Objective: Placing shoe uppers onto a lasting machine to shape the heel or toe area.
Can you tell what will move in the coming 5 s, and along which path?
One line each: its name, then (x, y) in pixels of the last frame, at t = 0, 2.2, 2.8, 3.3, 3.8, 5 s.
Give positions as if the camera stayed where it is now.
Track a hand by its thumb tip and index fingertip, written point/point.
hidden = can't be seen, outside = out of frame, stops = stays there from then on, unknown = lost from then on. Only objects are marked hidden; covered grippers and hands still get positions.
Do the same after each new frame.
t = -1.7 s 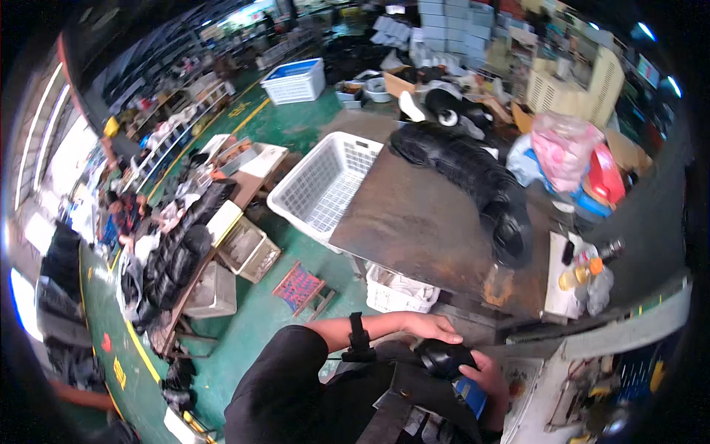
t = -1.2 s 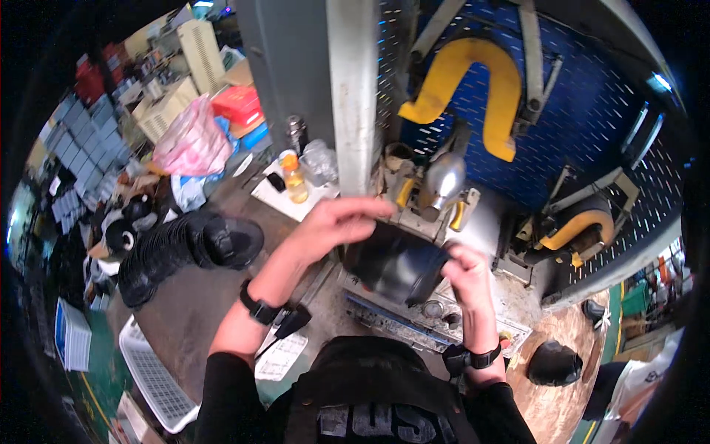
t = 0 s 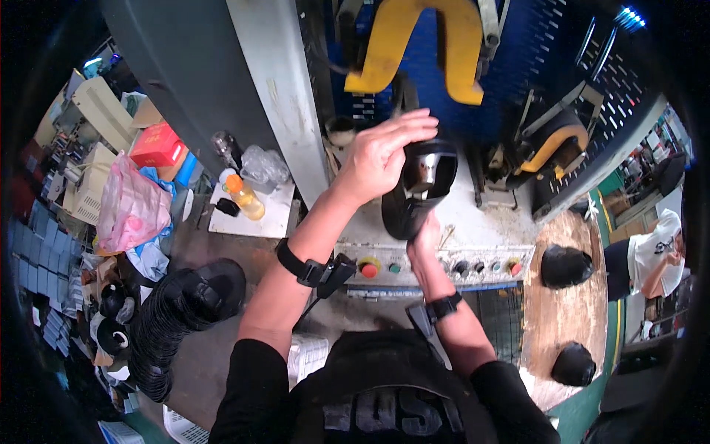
black leather shoe upper: (416, 194) hidden hidden hidden hidden (394, 135)
black leather shoe upper: (215, 289) (215, 289) (215, 289) (218, 279) (209, 267) (514, 349)
left hand: (395, 144)/(430, 134) (356, 376)/(356, 377) (355, 413)/(354, 413) (335, 422)/(332, 417) (305, 403)/(303, 397) (545, 213)/(542, 191)
right hand: (439, 200)/(422, 198) (335, 313)/(325, 322) (304, 311)/(302, 313) (207, 278)/(212, 278) (205, 276)/(205, 281) (523, 349)/(519, 347)

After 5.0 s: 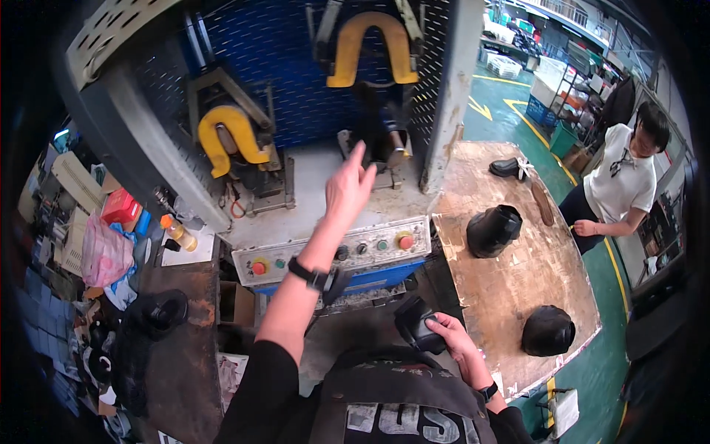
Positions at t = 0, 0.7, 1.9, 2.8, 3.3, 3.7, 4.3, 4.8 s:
black leather shoe upper: (375, 131) (467, 305) (499, 232) stops
black leather shoe upper: (419, 325) hidden (500, 350) (399, 155) (395, 169) (393, 172) (405, 161) (416, 130)
left hand: (372, 173)/(365, 155) (430, 355)/(443, 352) (509, 227)/(524, 217) (377, 126)/(379, 133) (378, 85)/(390, 95) (390, 100)/(401, 110) (355, 204)/(365, 197) (232, 223)/(236, 221)
right hand: (429, 323)/(424, 322) (478, 309)/(469, 296) (500, 357)/(496, 351) (426, 138)/(425, 135) (409, 125)/(408, 128) (422, 207)/(406, 204) (389, 187)/(399, 177) (397, 159)/(404, 159)

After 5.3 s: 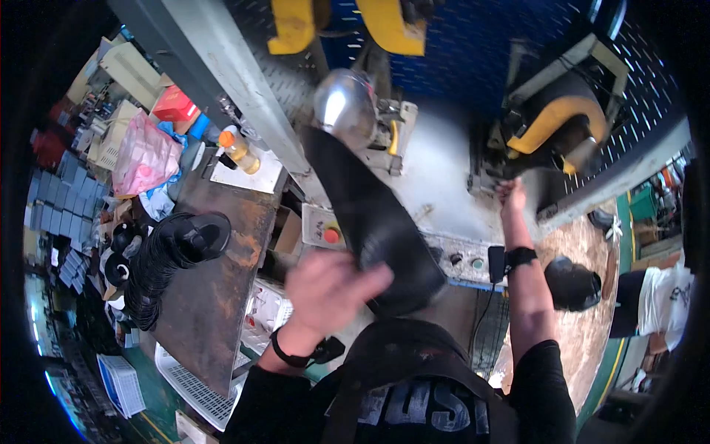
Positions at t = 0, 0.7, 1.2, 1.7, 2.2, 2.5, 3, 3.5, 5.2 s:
black leather shoe upper: (377, 228) (549, 345) (554, 403) (549, 395) stops
black leather shoe upper: (551, 166) (542, 147) stops
black leather shoe upper: (203, 236) (203, 236) (203, 236) (203, 236) (200, 241) (191, 237) (225, 282) (315, 156) (409, 95)
left hand: (364, 273)/(382, 256) (507, 393)/(530, 386) (551, 414)/(561, 419) (399, 342)/(405, 336) (191, 252)/(193, 247) (178, 240)/(181, 236) (242, 262)/(249, 247) (303, 82)/(328, 56) (295, 260)/(311, 266)
right hand: (517, 177)/(503, 182) (557, 372)/(559, 362) (553, 439)/(558, 436) (521, 339)/(537, 331) (515, 303)/(521, 291) (481, 282)/(482, 272) (292, 267)/(285, 244) (372, 89)/(369, 83) (414, 125)/(409, 117)

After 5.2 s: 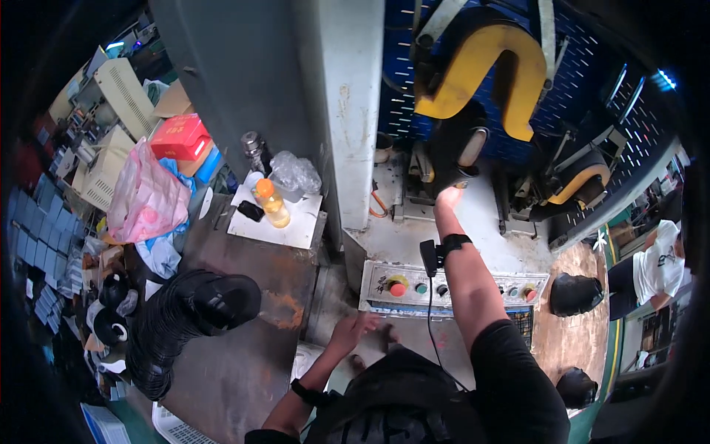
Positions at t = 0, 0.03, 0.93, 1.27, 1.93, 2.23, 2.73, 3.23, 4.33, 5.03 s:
black leather shoe upper: (568, 198) (568, 198) (568, 198) (576, 191) (593, 316) (602, 316) (583, 296) (577, 296) stops
black leather shoe upper: (227, 301) (227, 301) (227, 301) (227, 301) (227, 301) (227, 301) (227, 301) (227, 301) (482, 339) (580, 245)
left hand: (365, 314)/(377, 318) (364, 315)/(376, 319) (567, 231)/(575, 207) (567, 232)/(565, 230) (573, 363)/(584, 354) (583, 346)/(593, 344) (587, 295)/(598, 284) (360, 334)/(362, 324) (459, 341)/(470, 321) (598, 173)/(589, 168)
right hand: (448, 178)/(443, 170) (449, 177)/(444, 169) (503, 292)/(494, 292) (543, 314)/(538, 312) (593, 336)/(592, 318) (609, 335)/(610, 320) (584, 311)/(600, 300) (594, 293)/(606, 287) (503, 333)/(498, 328) (591, 205)/(587, 207)

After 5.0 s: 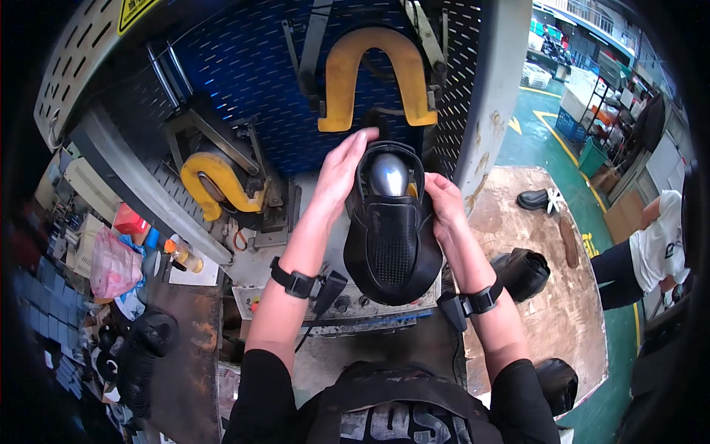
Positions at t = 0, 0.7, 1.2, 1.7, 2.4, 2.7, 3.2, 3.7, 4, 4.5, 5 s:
black leather shoe upper: (227, 198) (227, 198) (227, 198) (227, 198) (291, 312) (360, 335) (572, 406) (560, 392) (547, 388) stops
black leather shoe upper: (392, 231) (385, 236) (423, 197) (438, 160) (386, 171) stops
left hand: (361, 133)/(374, 131) (390, 192)/(402, 173) (373, 278)/(381, 260) (257, 239)/(255, 227) (279, 337)/(279, 332) (339, 379)/(346, 371) (510, 422)/(521, 417) (545, 398)/(552, 394) (354, 371)/(357, 367) (159, 351)/(159, 349) (180, 340)/(184, 334)
right hand: (424, 171)/(419, 176) (412, 252)/(399, 246) (418, 217)/(420, 222) (422, 190)/(419, 191) (361, 275)/(337, 285) (404, 341)/(396, 320) (564, 419)/(571, 403) (562, 392)/(573, 387) (543, 338)/(551, 328) (425, 342)/(427, 327) (210, 350)/(203, 325)

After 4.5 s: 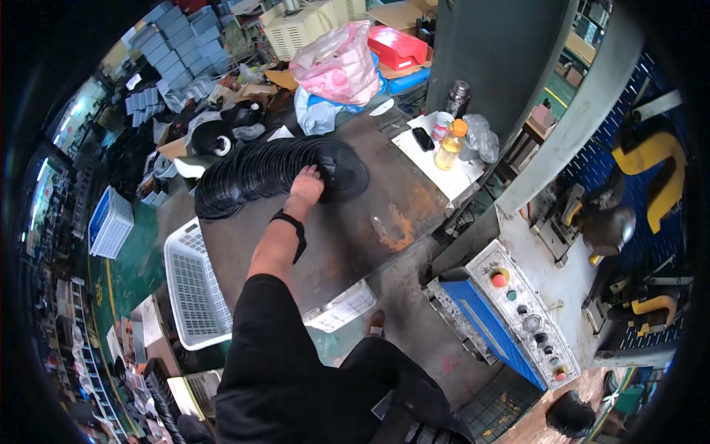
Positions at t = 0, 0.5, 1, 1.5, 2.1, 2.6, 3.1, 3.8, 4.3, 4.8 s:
black leather shoe upper: (649, 320) (649, 320) (649, 320) (649, 320) (649, 320) (649, 320) (649, 320) (649, 320) (652, 350) (583, 424)
black leather shoe upper: (338, 171) (436, 237) (609, 260) (608, 258) (594, 234) (596, 203) (580, 202) (616, 224) stops
left hand: (319, 187)/(319, 183) (430, 245)/(437, 242) (637, 212)/(641, 205) (630, 227)/(631, 226) (563, 256)/(573, 248) (507, 288)/(510, 289) (537, 301)/(536, 305) (627, 322)/(628, 318) (619, 368)/(623, 368) (555, 426)/(562, 427)
right hand: (532, 409)/(540, 400) (461, 292)/(482, 265) (640, 252)/(637, 246) (569, 287)/(561, 271) (575, 232)/(578, 232) (577, 233)/(575, 233) (570, 223)/(569, 222) (544, 395)/(542, 391) (577, 411)/(577, 406) (555, 439)/(561, 422)

